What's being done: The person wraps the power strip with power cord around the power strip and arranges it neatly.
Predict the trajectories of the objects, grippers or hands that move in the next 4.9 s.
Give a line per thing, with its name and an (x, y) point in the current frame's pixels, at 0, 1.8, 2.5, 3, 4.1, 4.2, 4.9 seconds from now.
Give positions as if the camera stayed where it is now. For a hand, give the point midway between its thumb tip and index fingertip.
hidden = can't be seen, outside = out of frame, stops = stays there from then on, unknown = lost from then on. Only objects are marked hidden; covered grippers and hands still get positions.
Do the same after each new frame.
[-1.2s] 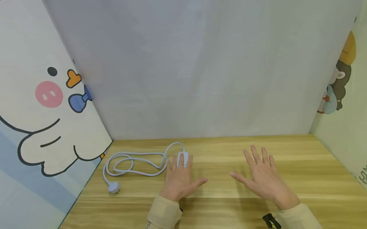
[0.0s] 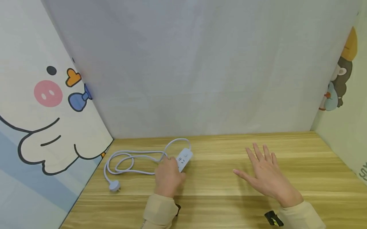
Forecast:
white power strip with cord: (181, 163) (223, 190) (183, 148) (133, 132) (185, 181) (191, 191) (197, 193)
left hand: (175, 166) (216, 189) (183, 152) (142, 134) (175, 176) (181, 185) (192, 189)

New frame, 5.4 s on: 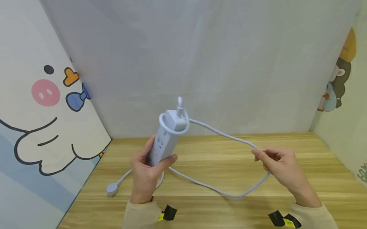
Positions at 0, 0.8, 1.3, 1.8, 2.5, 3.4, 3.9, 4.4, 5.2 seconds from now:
white power strip with cord: (166, 139) (139, 133) (138, 136) (148, 138) (158, 136) (159, 134) (182, 164) (204, 203) (173, 136)
left hand: (167, 143) (141, 135) (137, 139) (140, 140) (150, 137) (154, 135) (173, 162) (194, 193) (175, 140)
right hand: (248, 152) (256, 154) (284, 159) (287, 149) (258, 164) (237, 179) (250, 180) (251, 150) (229, 169)

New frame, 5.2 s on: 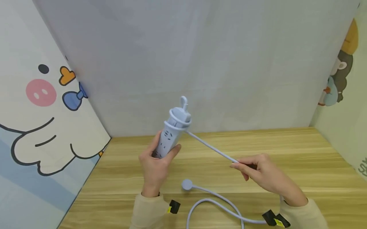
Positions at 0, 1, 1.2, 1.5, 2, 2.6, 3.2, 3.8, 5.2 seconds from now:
white power strip with cord: (171, 134) (208, 194) (207, 192) (208, 173) (181, 135) (162, 132) (198, 171) (209, 185) (160, 132)
left hand: (173, 137) (197, 185) (200, 187) (203, 174) (183, 140) (157, 135) (186, 165) (203, 180) (157, 140)
right hand: (229, 166) (243, 156) (236, 157) (228, 162) (225, 163) (221, 172) (230, 162) (226, 162) (232, 170)

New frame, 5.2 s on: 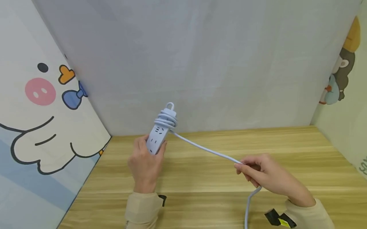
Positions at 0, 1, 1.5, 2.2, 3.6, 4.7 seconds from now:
white power strip with cord: (160, 131) (206, 202) (200, 156) (171, 132) (204, 157) (172, 134)
left hand: (157, 138) (194, 192) (194, 158) (167, 136) (196, 155) (163, 136)
right hand: (232, 169) (244, 147) (223, 163) (221, 177) (223, 166) (220, 193)

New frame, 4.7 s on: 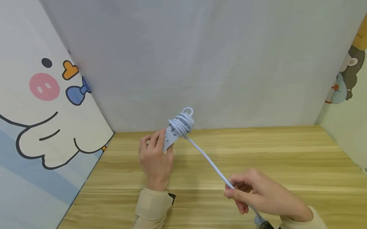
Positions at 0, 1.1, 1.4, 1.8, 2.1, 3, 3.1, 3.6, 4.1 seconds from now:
white power strip with cord: (175, 131) (210, 181) (199, 146) (183, 134) (191, 141) (225, 181) (224, 181) (223, 180) (207, 161)
left hand: (167, 133) (204, 171) (191, 146) (174, 134) (183, 141) (214, 171) (215, 171) (213, 171) (199, 160)
right hand: (224, 192) (231, 157) (221, 163) (212, 169) (221, 164) (235, 157) (236, 159) (232, 155) (232, 151)

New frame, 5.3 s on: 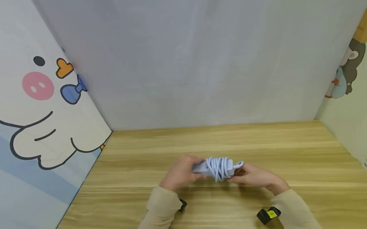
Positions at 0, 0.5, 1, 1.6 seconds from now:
left hand: (203, 166) (200, 167) (201, 167) (200, 154)
right hand: (221, 173) (227, 164) (228, 162) (233, 146)

